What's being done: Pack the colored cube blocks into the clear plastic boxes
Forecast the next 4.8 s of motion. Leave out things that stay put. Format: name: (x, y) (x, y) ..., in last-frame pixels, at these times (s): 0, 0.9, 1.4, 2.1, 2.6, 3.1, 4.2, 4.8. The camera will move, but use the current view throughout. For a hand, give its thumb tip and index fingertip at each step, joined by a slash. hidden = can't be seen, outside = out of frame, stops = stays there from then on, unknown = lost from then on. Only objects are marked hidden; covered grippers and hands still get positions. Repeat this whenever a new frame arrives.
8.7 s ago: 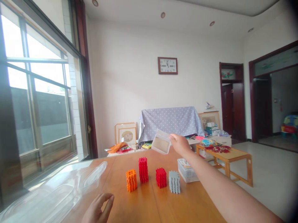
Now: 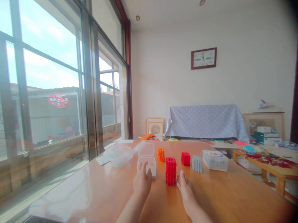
small clear hinged plastic box: (147, 162) (153, 169) (154, 168) (155, 171) (154, 171) (153, 171) (155, 173) (155, 173)
left hand: (149, 170)/(148, 164) (156, 177)/(158, 180) (156, 176)/(157, 172) (148, 151)/(147, 146) (147, 157)/(145, 160) (147, 157)/(145, 160) (156, 150)/(156, 149) (174, 163)/(172, 154)
right hand: (183, 173)/(180, 173) (184, 173)/(181, 172) (187, 172)/(181, 172) (183, 168)/(182, 174) (165, 184)/(162, 175) (165, 184)/(161, 178) (183, 170)/(181, 170) (185, 167)/(182, 169)

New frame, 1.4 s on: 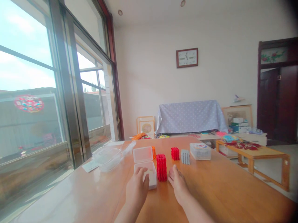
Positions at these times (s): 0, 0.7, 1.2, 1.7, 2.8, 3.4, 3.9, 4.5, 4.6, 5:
flat red waffle block: hidden hidden hidden hidden hidden hidden (160, 155) (144, 163) (143, 166) (143, 174)
left hand: (146, 175)/(148, 171) (138, 152)/(137, 146) (137, 157)/(136, 161) (138, 157)/(136, 161) (146, 150)/(145, 148) (164, 160)/(162, 151) (163, 159)/(164, 151) (146, 167)/(149, 160) (145, 171)/(148, 164) (141, 175)/(145, 170)
right hand: (176, 166)/(171, 167) (173, 164)/(172, 170) (156, 181)/(152, 174) (156, 182)/(152, 176) (172, 165)/(170, 166) (174, 162)/(172, 165) stops

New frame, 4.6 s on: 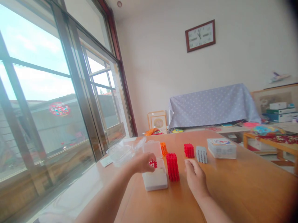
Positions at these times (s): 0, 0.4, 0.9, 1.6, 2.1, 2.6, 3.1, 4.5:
small clear hinged plastic box: (154, 173) (154, 173) (154, 173) (154, 173) (153, 171) (146, 170) (143, 168) (148, 168)
flat red waffle block: (153, 164) (153, 171) (152, 172) (151, 173) (151, 173) (151, 173) (146, 175) (143, 175)
left hand: (153, 170)/(156, 163) (150, 173)/(154, 168) (159, 167)/(158, 174) (138, 158)/(141, 159) (141, 161)/(147, 163) (137, 160)/(143, 162) (135, 159)/(141, 161) (139, 156)/(145, 159)
right hand: (187, 161)/(185, 164) (187, 162)/(186, 164) (188, 162)/(186, 164) (185, 164)/(184, 164) (181, 169)/(181, 168) (162, 171)/(162, 171) (135, 185)/(143, 189) (165, 157)/(163, 153)

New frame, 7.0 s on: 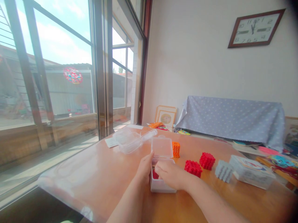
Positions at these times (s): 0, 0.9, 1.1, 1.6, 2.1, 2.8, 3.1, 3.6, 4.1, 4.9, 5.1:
small clear hinged plastic box: (163, 168) (165, 171) (166, 170) (168, 172) stops
flat red waffle block: hidden hidden hidden hidden (200, 162) (183, 154) (172, 164) (173, 168) (175, 174) (178, 174) (178, 174)
left hand: (155, 151)/(160, 156) (156, 155)/(155, 156) (155, 153)/(155, 154) (161, 146)/(157, 144) (197, 170)/(199, 158) (178, 159)/(180, 152) (167, 168)/(170, 162) (171, 175)/(171, 170) (171, 172)/(173, 177) (196, 172)/(198, 161) (196, 169)/(198, 160)
right hand: (157, 168)/(159, 177) (185, 152)/(180, 154) (216, 156)/(206, 155) (208, 158)/(194, 158) (204, 158)/(191, 160) (204, 159)/(191, 161) stops

